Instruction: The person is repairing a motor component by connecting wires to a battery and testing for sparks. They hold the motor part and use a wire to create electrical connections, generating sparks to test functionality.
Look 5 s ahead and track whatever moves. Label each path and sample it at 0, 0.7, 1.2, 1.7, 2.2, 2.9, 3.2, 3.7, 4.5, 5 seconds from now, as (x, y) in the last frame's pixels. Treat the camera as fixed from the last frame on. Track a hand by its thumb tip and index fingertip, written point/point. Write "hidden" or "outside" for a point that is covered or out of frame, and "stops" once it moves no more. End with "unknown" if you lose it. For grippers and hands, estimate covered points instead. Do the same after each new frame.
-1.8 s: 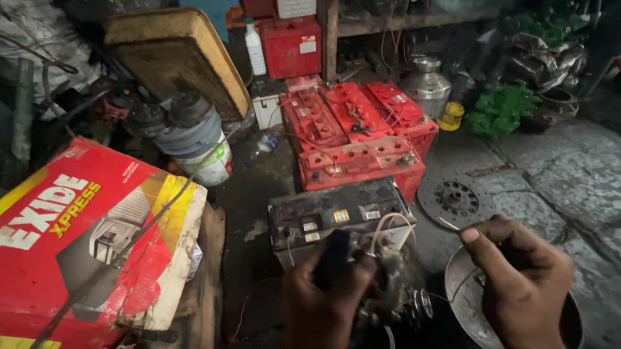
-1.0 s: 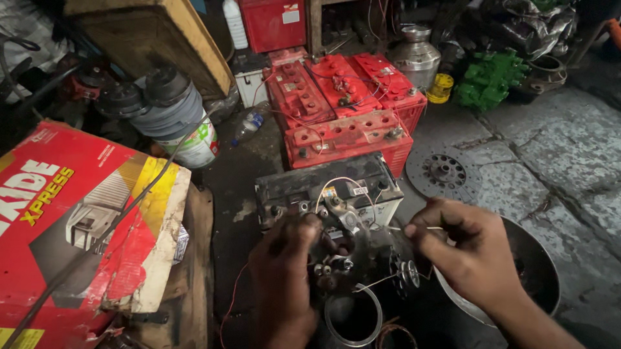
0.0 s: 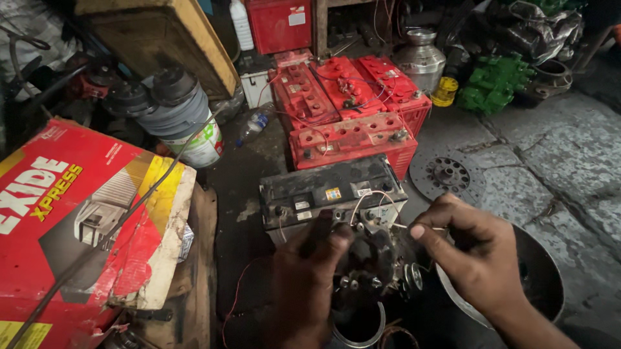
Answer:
round metal motor component: (357, 254) (334, 239) (327, 234) (326, 240) (322, 239) (332, 241) (355, 257) (369, 255) (367, 256) (339, 245)
thin white test wire: (408, 227) (410, 230) (441, 195) (404, 240) (396, 253) (410, 240) (407, 232) (407, 227) (415, 224) (423, 229)
left hand: (341, 232)/(345, 241) (306, 221)/(312, 219) (316, 227)/(312, 207) (296, 219)/(305, 215) (291, 214)/(296, 222) (306, 222)/(314, 220) (337, 234)/(341, 238) (350, 235)/(357, 237) (347, 237)/(356, 239) (313, 223)/(322, 224)
right hand: (417, 234)/(419, 234) (422, 236)/(424, 240) (454, 199)/(454, 205) (416, 246)/(412, 241) (406, 260)/(411, 259) (420, 244)/(420, 245) (416, 238)/(420, 240) (416, 233)/(421, 230) (429, 234)/(427, 225) (435, 234)/(438, 236)

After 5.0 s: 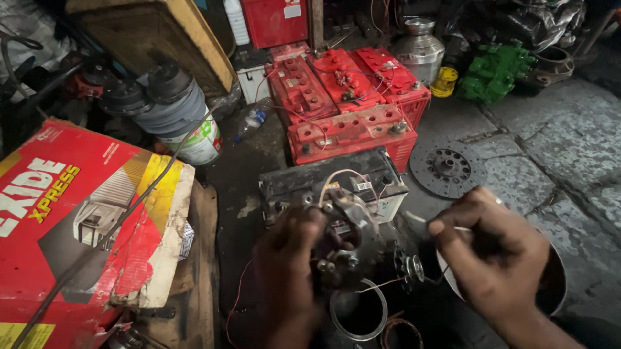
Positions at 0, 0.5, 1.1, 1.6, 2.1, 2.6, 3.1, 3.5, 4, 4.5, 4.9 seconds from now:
round metal motor component: (340, 240) (329, 235) (321, 231) (319, 230) (318, 230) (318, 230) (320, 217) (320, 222) (336, 225) (347, 207) (344, 194)
thin white test wire: (425, 221) (408, 242) (402, 254) (400, 258) (401, 265) (404, 264) (398, 211) (416, 211) (429, 261) (430, 201) (403, 191)
left hand: (313, 219)/(322, 219) (298, 215)/(307, 213) (289, 211)/(302, 205) (287, 206)/(299, 199) (286, 206)/(301, 199) (286, 206)/(299, 204) (292, 196)/(298, 195) (283, 202)/(292, 193) (300, 206)/(313, 195) (311, 188)/(319, 176) (311, 176)/(320, 157)
right hand: (437, 226)/(440, 227) (418, 245)/(411, 242) (409, 261)/(406, 253) (410, 265)/(414, 259) (408, 276)/(403, 265) (414, 276)/(407, 266) (407, 215)/(409, 214) (426, 228)/(426, 228) (442, 279)/(439, 264) (463, 253)/(464, 248) (435, 291)/(449, 283)

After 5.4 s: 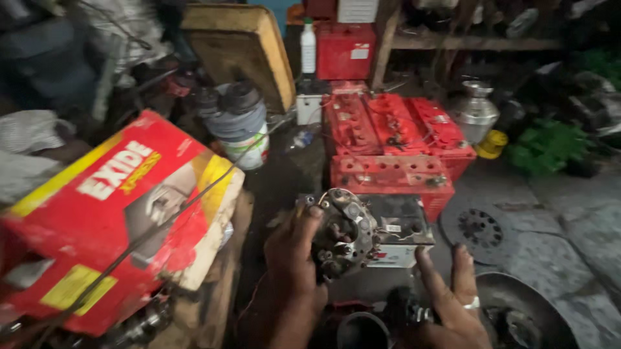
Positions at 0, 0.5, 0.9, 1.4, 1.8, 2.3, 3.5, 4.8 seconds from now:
round metal motor component: (340, 233) (365, 229) (355, 232) (361, 235) (370, 246) (369, 248) (371, 250) (379, 256)
thin white test wire: (417, 242) (435, 265) (386, 278) (406, 257) (420, 283) (434, 272) (424, 267) (448, 221)
left hand: (313, 209)/(322, 208) (334, 213)/(343, 218) (339, 223)/(340, 212) (343, 229)/(346, 216) (351, 231)/(354, 230) (350, 227)/(357, 229) (353, 240)/(353, 232) (353, 233)/(365, 239)
right hand: (406, 336)/(414, 328) (452, 253)/(449, 250) (402, 292)/(407, 283) (410, 268)/(414, 259) (426, 284)/(426, 272) (437, 276)/(442, 273) (427, 272)/(434, 268) (453, 232)/(449, 236)

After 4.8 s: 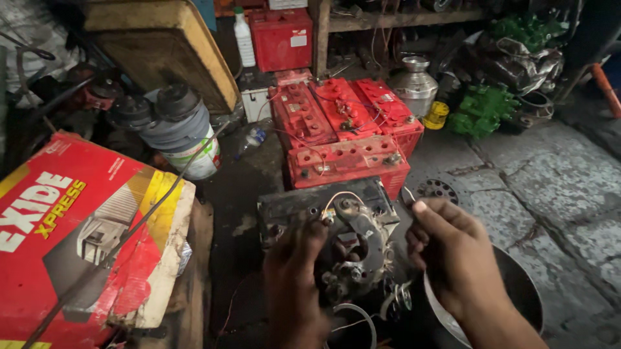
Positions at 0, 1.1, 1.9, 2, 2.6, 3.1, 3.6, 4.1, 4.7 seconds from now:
round metal motor component: (349, 248) (379, 274) (373, 298) (376, 299) (373, 296) (372, 298) (374, 300) (367, 296) (364, 297)
thin white test wire: (410, 197) (417, 268) (414, 289) (408, 292) (411, 288) (412, 293) (460, 293) (402, 310) (420, 329)
left hand: (318, 230)/(331, 233) (368, 270)/(348, 247) (358, 288)/(361, 270) (363, 290)/(362, 274) (352, 290)/(354, 274) (347, 286)/(350, 286) (349, 287)/(356, 281) (338, 283)/(342, 274) (339, 284)/(339, 270)
right hand: (417, 208)/(414, 213) (423, 266)/(421, 273) (432, 297)/(433, 301) (426, 300)/(427, 304) (424, 298)/(425, 305) (423, 305)/(423, 308) (473, 310)/(473, 313) (420, 327)/(422, 332) (432, 338)/(427, 332)

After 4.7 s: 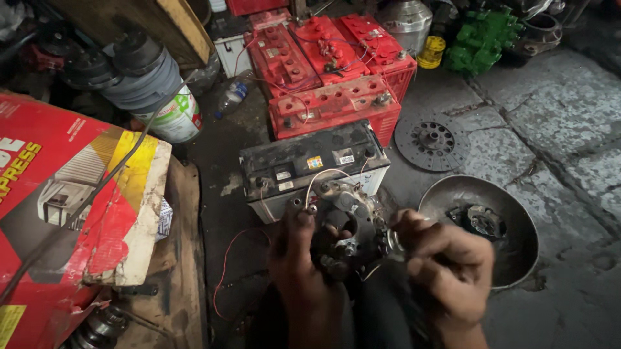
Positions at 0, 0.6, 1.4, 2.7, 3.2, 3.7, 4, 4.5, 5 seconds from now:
round metal motor component: (338, 229) (338, 228) (335, 226) (335, 223) (324, 226) (339, 243) (337, 241) (337, 240) (329, 229)
thin white test wire: (398, 256) (390, 272) (379, 246) (373, 255) (398, 236) (417, 242) (424, 237) (425, 235) (386, 236)
left hand: (310, 217)/(311, 204) (330, 228)/(319, 214) (308, 227)/(322, 222) (294, 219)/(316, 219) (309, 226)/(303, 208) (334, 248)/(314, 210) (340, 252)/(312, 206) (349, 250)/(306, 197) (348, 230)/(299, 192)
right hand: (410, 263)/(405, 258) (392, 275)/(394, 268) (382, 256)/(383, 253) (377, 262)/(378, 256) (366, 258)/(371, 246) (383, 276)/(393, 270) (385, 270)/(395, 268) (391, 260)/(393, 257) (402, 236)/(401, 243)

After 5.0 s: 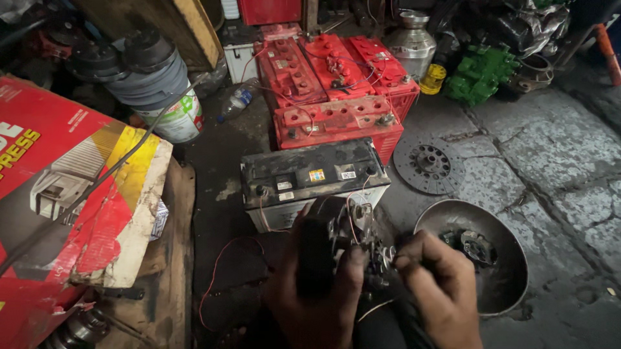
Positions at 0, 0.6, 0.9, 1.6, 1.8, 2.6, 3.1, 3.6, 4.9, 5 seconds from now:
round metal motor component: (338, 247) (340, 247) (341, 246) (354, 245) (361, 252) (356, 247) (363, 247) (329, 239) stops
thin white test wire: (390, 258) (388, 256) (384, 256) (417, 235) (420, 232) (406, 211) (404, 208) (375, 229) (361, 252) (361, 252)
left hand: (357, 251)/(309, 208) (359, 249)/(316, 206) (361, 251)/(317, 205) (367, 250)/(331, 207) (384, 261)/(368, 229) (373, 246)/(355, 223) (380, 246)/(367, 230) (345, 232)/(319, 216) (346, 230)/(316, 207) (347, 235)/(321, 211)
right hand: (406, 259)/(405, 267) (395, 262)/(398, 270) (391, 263)/(387, 265) (405, 250)/(409, 244) (416, 250)/(402, 240) (414, 243)/(405, 222) (397, 239)/(401, 223) (381, 260)/(377, 249) (380, 286)/(364, 278) (379, 285)/(365, 282)

